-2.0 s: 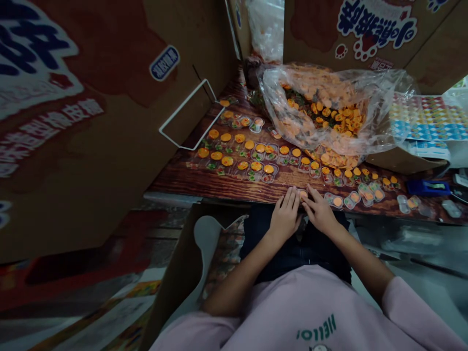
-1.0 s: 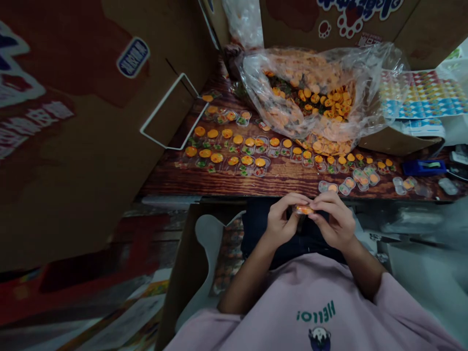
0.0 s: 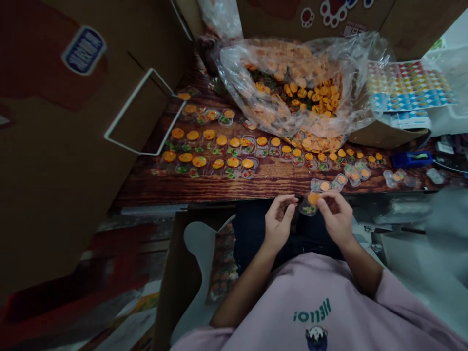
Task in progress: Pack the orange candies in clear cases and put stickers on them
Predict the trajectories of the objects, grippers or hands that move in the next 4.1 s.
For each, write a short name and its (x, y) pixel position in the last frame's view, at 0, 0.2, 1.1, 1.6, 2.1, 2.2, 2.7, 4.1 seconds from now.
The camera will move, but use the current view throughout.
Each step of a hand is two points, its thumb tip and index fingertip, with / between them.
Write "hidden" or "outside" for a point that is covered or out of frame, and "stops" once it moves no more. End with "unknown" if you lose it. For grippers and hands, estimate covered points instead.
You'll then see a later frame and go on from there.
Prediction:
clear case with orange candy: (310, 203) (325, 188) (321, 181) hidden hidden hidden hidden (326, 182)
clear case with orange candy: (247, 168) (247, 168) (269, 180) (265, 178) (267, 180) (268, 180) (258, 177) (277, 187)
clear plastic lid: hidden hidden hidden hidden hidden hidden (260, 147) (276, 187)
left hand: (293, 205)/(294, 199) (269, 192)/(270, 189) (271, 187)/(269, 179) (271, 188)/(271, 174) (276, 192)/(276, 171) (276, 192)/(277, 171) (271, 187)/(260, 172) (274, 205)/(272, 188)
right hand: (320, 198)/(319, 198) (332, 187)/(335, 185) (317, 187)/(321, 177) (231, 137)/(231, 134) (158, 104)/(166, 103) (157, 102)/(165, 105) (250, 136)/(261, 147) (273, 206)/(277, 186)

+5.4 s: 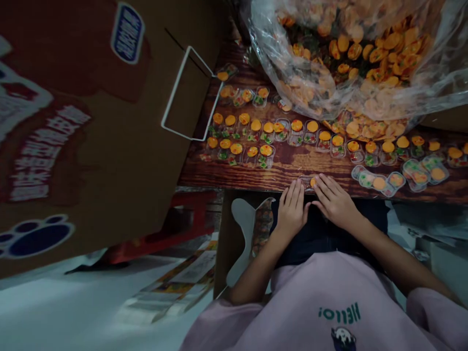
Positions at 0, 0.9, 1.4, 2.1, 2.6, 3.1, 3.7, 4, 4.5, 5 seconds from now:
clear case with orange candy: (374, 181) (374, 181) (361, 177) (347, 201) (374, 197) (387, 191) (381, 204) (375, 211) (353, 206) (360, 208)
clear case with orange candy: (310, 183) (313, 186) (318, 194) (334, 193) (372, 195) hidden hidden hidden hidden hidden
clear case with orange candy: (361, 175) (361, 175) (357, 174) (346, 196) hidden hidden hidden hidden hidden hidden
clear case with orange candy: (393, 183) (393, 183) (393, 183) (393, 183) (393, 183) (390, 182) (385, 185) (380, 190) (357, 185) (366, 188)
clear case with orange candy: (415, 175) (415, 175) (415, 175) (415, 175) (415, 175) (415, 175) (419, 176) (405, 176) (412, 173) (436, 170)
clear case with orange candy: (435, 170) (435, 170) (435, 170) (435, 170) (435, 170) (423, 172) (421, 176) (412, 170) (411, 159) (435, 162)
clear plastic lid: (309, 182) (313, 185) (318, 193) (335, 192) hidden hidden hidden hidden hidden hidden
left hand: (307, 201)/(305, 184) (313, 192)/(316, 177) (329, 196)/(321, 197) (335, 196)/(334, 184) (386, 197)/(380, 181) (388, 192)/(391, 183) (390, 184)/(386, 171) (384, 191)/(380, 176) (357, 187)/(355, 173) (368, 189)/(363, 173)
right hand: (315, 201)/(309, 184) (377, 194)/(387, 177) (360, 183)/(358, 167) (354, 200)/(346, 184) (426, 184)/(429, 173) (422, 184)/(426, 178) (413, 191)/(419, 185) (400, 185)/(407, 178) (408, 182)/(412, 186) (422, 174)/(432, 181)

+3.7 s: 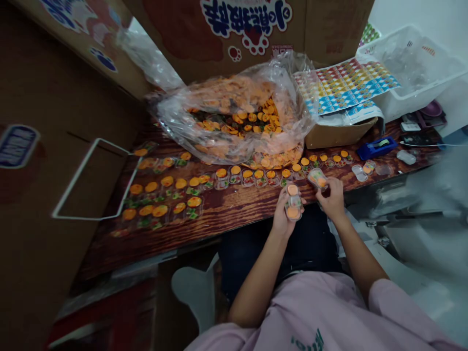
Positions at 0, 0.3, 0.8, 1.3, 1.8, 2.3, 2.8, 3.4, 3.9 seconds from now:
clear case with orange candy: (293, 210) (290, 217) (273, 220) (280, 220) (279, 220) (268, 219) (152, 188) hidden hidden
clear case with orange candy: (293, 194) (290, 199) (274, 203) (282, 202) (279, 202) (268, 200) (160, 174) hidden hidden
clear case with orange candy: (319, 179) (314, 182) (318, 178) (325, 172) (314, 165) (303, 182) (180, 171) hidden hidden
clear case with orange candy: (321, 178) (317, 177) (314, 169) (324, 167) (312, 161) (302, 179) (171, 168) hidden hidden
left hand: (289, 193)/(292, 184) (286, 199)/(289, 190) (268, 204)/(271, 194) (277, 202)/(279, 192) (276, 202)/(278, 192) (265, 200)/(268, 190) (172, 175)/(158, 168) (156, 135)/(147, 131) (116, 142)/(111, 132)
right hand: (321, 191)/(323, 185) (314, 190)/(317, 183) (320, 186)/(322, 187) (321, 177)/(327, 179) (310, 172)/(317, 171) (297, 188)/(313, 190) (166, 186)/(193, 175) (140, 140)/(152, 138) (215, 230)/(214, 233)

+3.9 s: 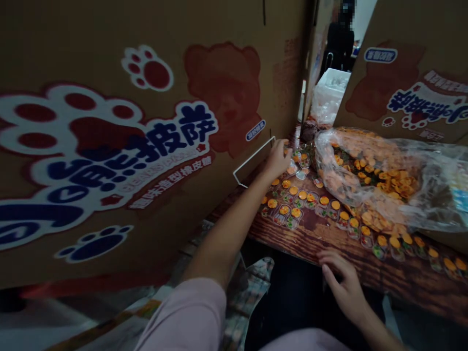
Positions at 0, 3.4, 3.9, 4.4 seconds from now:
right hand: (323, 266)/(317, 266) outside outside outside

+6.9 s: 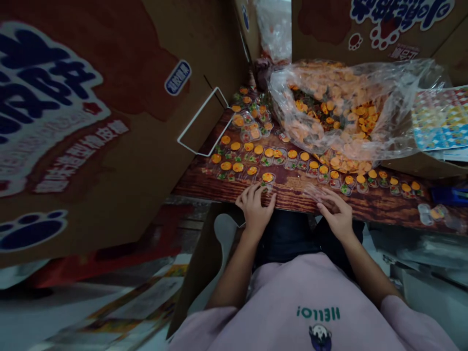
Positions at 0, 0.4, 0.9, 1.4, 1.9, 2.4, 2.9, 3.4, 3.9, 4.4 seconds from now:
clear case with orange candy: (267, 181) (289, 191) (301, 202) (297, 202) (297, 203) (301, 204) stops
clear plastic lids: (315, 193) (301, 186) stops
left hand: (272, 194)/(266, 188) (285, 201)/(286, 187) (293, 207)/(297, 189) (293, 207)/(299, 197) (293, 207)/(298, 194) (296, 214)/(299, 204) (296, 211)/(297, 196) (295, 212)/(296, 200) (301, 212)/(297, 196) (301, 222)/(306, 204)
right hand: (318, 206)/(319, 199) (330, 194)/(328, 196) (310, 198)/(308, 197) (304, 197)/(301, 196) (301, 199)/(296, 197) (306, 215)/(305, 204) (299, 212)/(302, 199) (297, 209)/(297, 199) (308, 203)/(310, 197) (311, 206)/(308, 200)

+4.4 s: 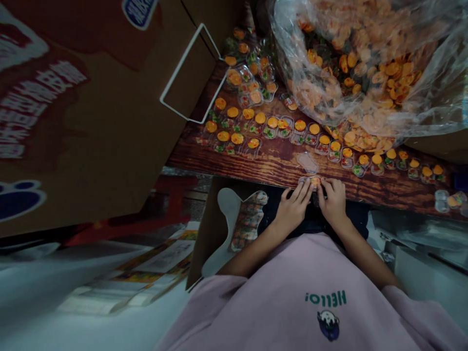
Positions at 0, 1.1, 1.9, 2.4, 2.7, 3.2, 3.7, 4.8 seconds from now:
clear case with orange candy: (311, 183) (291, 173) (245, 87) hidden hidden hidden hidden hidden
clear case with orange candy: (252, 147) (252, 147) (252, 147) (252, 147) (271, 151) (300, 173) (312, 181) (313, 179)
left hand: (307, 202)/(315, 183) (301, 195)/(297, 172) (261, 93)/(240, 69) (272, 165)/(261, 153) (282, 178)/(280, 167) (291, 172)/(293, 168) (306, 181)/(309, 176) (308, 185)/(310, 175)
right hand: (319, 186)/(317, 180) (306, 187)/(297, 180) (313, 181)/(309, 176) (317, 178)/(312, 170) (326, 173)/(323, 167) (322, 172)/(319, 167) (332, 171)/(330, 168) (324, 176)/(314, 169)

